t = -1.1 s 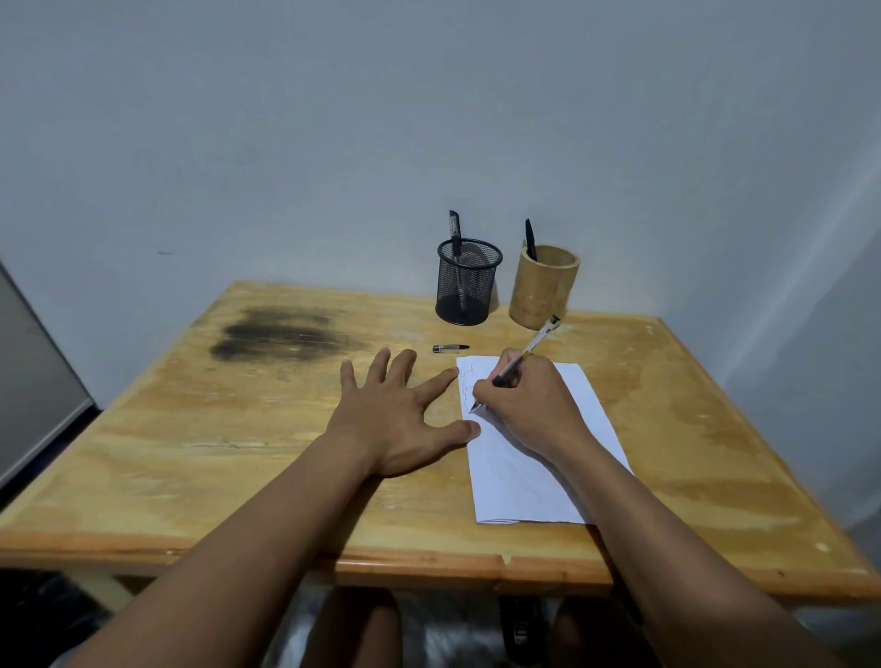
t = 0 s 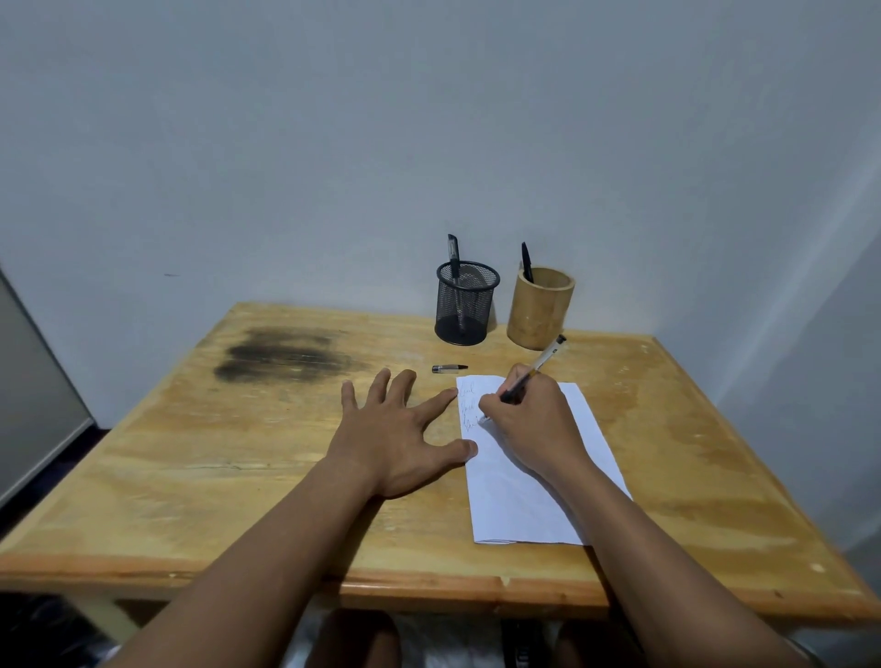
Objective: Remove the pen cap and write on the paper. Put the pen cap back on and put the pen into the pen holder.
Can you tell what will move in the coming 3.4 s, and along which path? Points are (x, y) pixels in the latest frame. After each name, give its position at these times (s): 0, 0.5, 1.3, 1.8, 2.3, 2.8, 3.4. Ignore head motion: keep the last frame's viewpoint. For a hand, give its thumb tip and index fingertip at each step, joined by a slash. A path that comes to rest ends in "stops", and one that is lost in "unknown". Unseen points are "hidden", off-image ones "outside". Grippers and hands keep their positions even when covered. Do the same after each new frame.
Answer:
clear pen with black grip: (526, 376) (551, 347) (552, 334) (559, 328) (527, 311) (519, 260) (464, 274)
clear pen cap with black clip: (449, 368) (449, 368) (467, 335) (492, 327) (473, 305) (515, 203) (462, 234)
left hand: (472, 441)/(456, 382) (469, 416)/(444, 368) (458, 344)/(463, 335) (483, 332)/(490, 327) (454, 307)/(461, 301) (437, 276)/(429, 245) (474, 319)/(452, 279)
right hand: (484, 395)/(494, 403) (516, 345)/(514, 357) (530, 331)/(530, 332) (533, 329)/(535, 328) (538, 311)/(548, 304) (514, 267)/(515, 265) (475, 256)/(469, 258)

